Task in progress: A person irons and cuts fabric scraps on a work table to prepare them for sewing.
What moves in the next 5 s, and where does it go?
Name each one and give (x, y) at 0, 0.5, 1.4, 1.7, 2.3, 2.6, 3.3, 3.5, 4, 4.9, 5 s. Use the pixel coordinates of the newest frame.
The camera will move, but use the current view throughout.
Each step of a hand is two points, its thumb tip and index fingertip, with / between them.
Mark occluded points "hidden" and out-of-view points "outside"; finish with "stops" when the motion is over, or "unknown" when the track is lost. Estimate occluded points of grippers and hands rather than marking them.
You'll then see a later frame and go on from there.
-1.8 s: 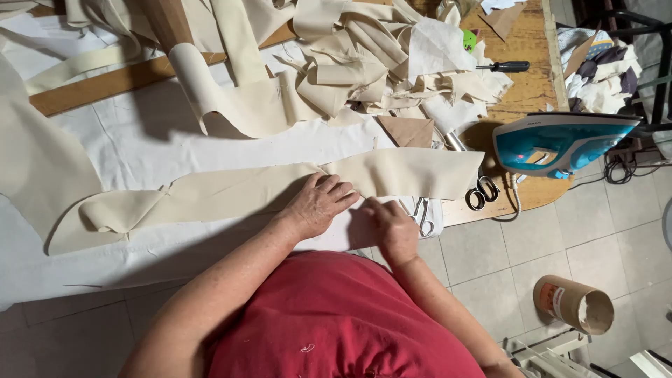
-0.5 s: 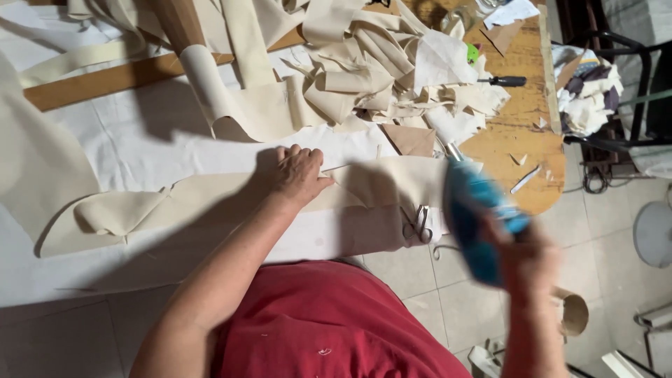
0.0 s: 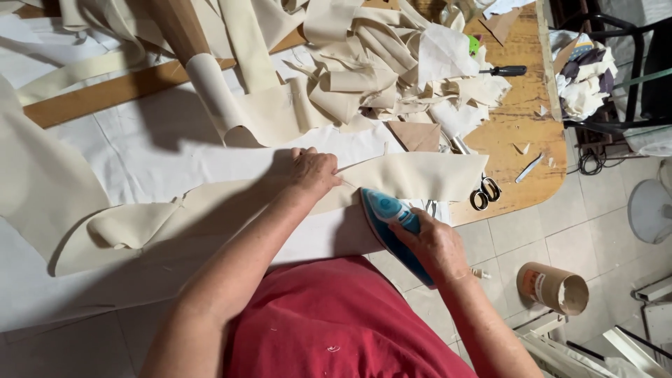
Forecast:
teal steam iron: (397, 231) (388, 234) (366, 212) (343, 192) (424, 273) (405, 254) (362, 234) (357, 205) (338, 203) (216, 224) (226, 223)
long cream fabric strip: (247, 205) (240, 203) (209, 205) (203, 210) (248, 204) (247, 204) (245, 206) (242, 205) (224, 209) (165, 228) (162, 229)
left hand: (341, 178)/(333, 175) (335, 172)/(329, 172) (278, 194)/(275, 184) (278, 194)/(275, 183) (271, 195)/(253, 176) (271, 195)/(269, 184) (269, 196)/(267, 184) (269, 196)/(266, 183) (217, 211)/(214, 192) (145, 227)/(141, 215) (142, 244)/(135, 225)
right hand: (395, 228)/(414, 213) (384, 228)/(403, 218) (361, 213)/(380, 196) (338, 189)/(358, 175) (419, 256)/(437, 259) (402, 243)/(421, 238) (356, 231)/(378, 215) (347, 198)/(370, 188) (325, 197)/(345, 181) (210, 236)/(220, 200) (213, 231)/(228, 197)

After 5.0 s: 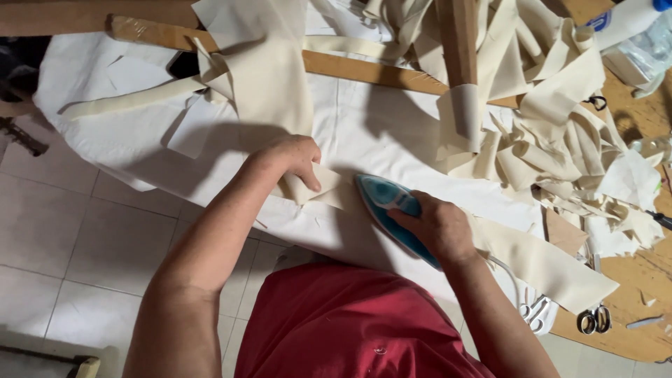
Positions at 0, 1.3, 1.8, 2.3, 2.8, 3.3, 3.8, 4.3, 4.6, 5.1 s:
teal steam iron: (395, 215) (356, 194) (362, 193) (357, 195) (334, 199) (355, 230) (435, 300) (487, 376) (484, 361) (439, 254)
long cream fabric strip: (334, 189) (297, 174) (299, 173) (299, 172) (290, 167) (290, 167) (359, 192) (383, 203) (377, 206) (490, 202)
left hand: (317, 192)/(314, 174) (305, 205)/(299, 210) (313, 194)/(309, 194) (306, 195)/(306, 191) (283, 201)/(278, 191) (259, 179)/(253, 169) (337, 183)/(337, 159) (308, 182)/(291, 171) (314, 171)/(315, 148) (406, 231)/(420, 190)
right hand: (393, 217)/(410, 196) (350, 195)/(370, 170) (359, 195)/(376, 169) (354, 203)/(367, 170) (326, 211)/(336, 176) (349, 245)/(364, 219) (433, 306)/(443, 286) outside/(503, 365) (477, 374)/(501, 359) (422, 254)/(446, 244)

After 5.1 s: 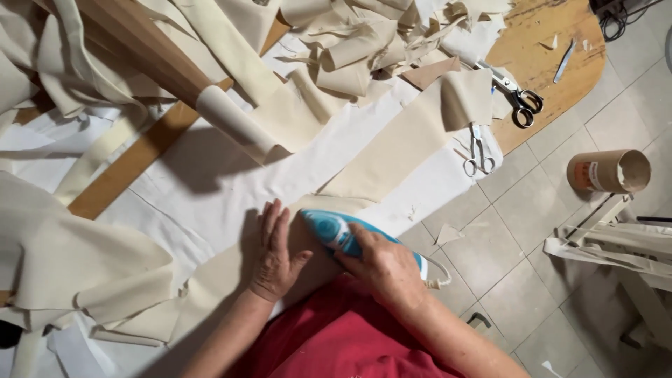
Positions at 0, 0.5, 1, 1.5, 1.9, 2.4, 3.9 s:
teal steam iron: (352, 239) (416, 209) (388, 246) (374, 249) (392, 245) (379, 242) (373, 228)
long cream fabric strip: (304, 226) (304, 226) (304, 226) (324, 195) (329, 191) (331, 193) (307, 221)
left hand: (310, 253)/(286, 211) (315, 245)/(295, 208) (330, 245)/(323, 208) (326, 195)/(314, 191) (322, 187)/(314, 190) (323, 185)/(313, 191) (289, 208)/(288, 192)
right hand: (338, 259)/(350, 222) (413, 197)/(437, 187) (387, 247)/(408, 229) (373, 262)/(393, 232) (393, 237)/(412, 227) (377, 248)/(402, 228) (372, 224)/(394, 211)

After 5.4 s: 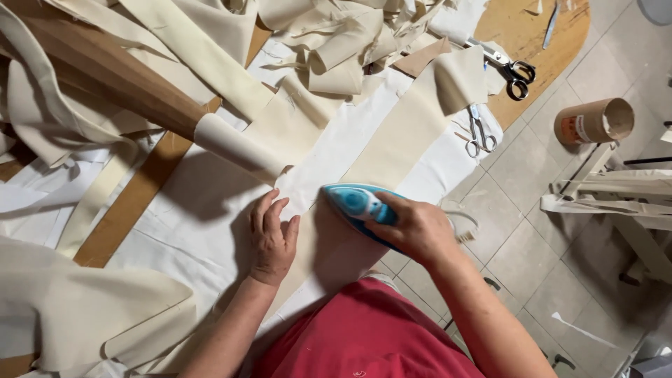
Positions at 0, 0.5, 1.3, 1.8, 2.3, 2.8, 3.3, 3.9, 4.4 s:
teal steam iron: (368, 210) (377, 208) (488, 263) (630, 146) outside outside (575, 5) stops
long cream fabric strip: (315, 236) (315, 236) (315, 236) (315, 236) (315, 236) (315, 236) (302, 243) (296, 244) (283, 266)
left hand: (297, 216)/(287, 201) (293, 218)/(277, 198) (296, 222)/(280, 204) (369, 252)/(362, 240) (372, 274)/(369, 266) (330, 296)/(320, 293) (279, 261)/(272, 261) (254, 256)/(271, 263) (335, 217)/(315, 212)
right hand: (373, 230)/(378, 195) (388, 225)/(390, 189) (478, 249)/(488, 225) (624, 151)/(635, 142) outside (546, 38)/(570, 16) (376, 134)/(384, 119) (383, 143)/(388, 135) (379, 218)/(369, 209)

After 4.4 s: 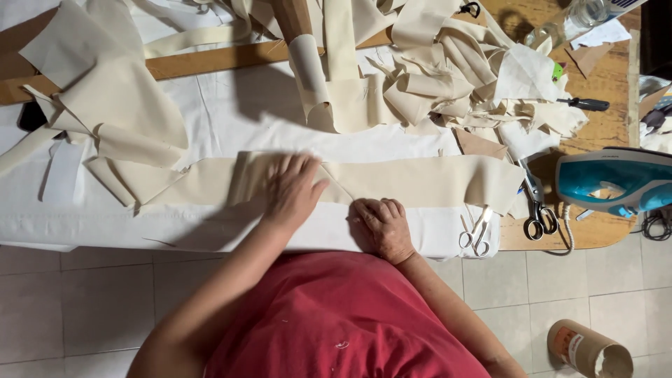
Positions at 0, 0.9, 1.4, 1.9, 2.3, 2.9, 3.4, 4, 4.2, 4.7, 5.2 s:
teal steam iron: (615, 181) (615, 181) (615, 181) (615, 181) (615, 181) (626, 187) (557, 240) (319, 181) (321, 179) (466, 293) (665, 210)
long cream fabric strip: (262, 178) (258, 175) (262, 175) (261, 178) (287, 184) (298, 188) (291, 183) (260, 181) (266, 179) (301, 182) (241, 182)
left hand: (328, 182)/(317, 165) (325, 164)/(318, 160) (331, 167)/(324, 153) (329, 168)/(322, 152) (334, 155)/(317, 159) (319, 165)/(320, 160) (323, 168)/(322, 158) (275, 173)/(273, 154) (267, 172)/(263, 157) (272, 184)/(257, 171) (208, 181)/(204, 174)
right hand: (356, 220)/(355, 204) (353, 223)/(352, 201) (347, 224)/(350, 198) (378, 222)/(387, 196) (590, 231)/(634, 234) (592, 200)/(622, 196) (562, 237)/(569, 252) (317, 181)/(349, 183) (316, 178)/(346, 179) (450, 270)/(471, 284) (652, 224)/(653, 229)

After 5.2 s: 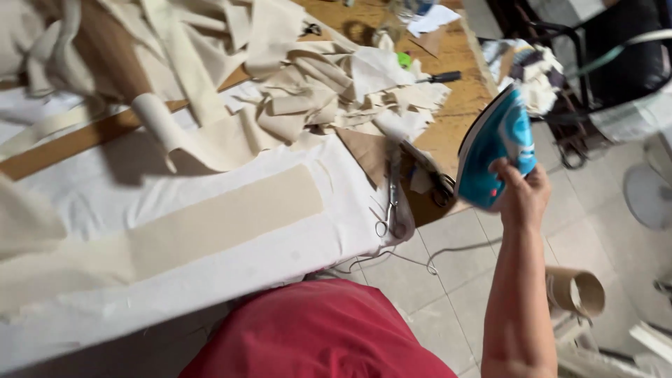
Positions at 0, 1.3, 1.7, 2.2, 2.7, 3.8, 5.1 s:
teal steam iron: (498, 149) (483, 131) stops
long cream fabric strip: (131, 255) (340, 96) outside (130, 279) (158, 244) (102, 257) (71, 274)
right hand: (499, 163)/(502, 167) (194, 247)/(219, 188) (290, 217)/(284, 211) (328, 216)/(329, 199) (336, 214)/(350, 197) (297, 230)/(302, 226) (285, 263)/(297, 253)

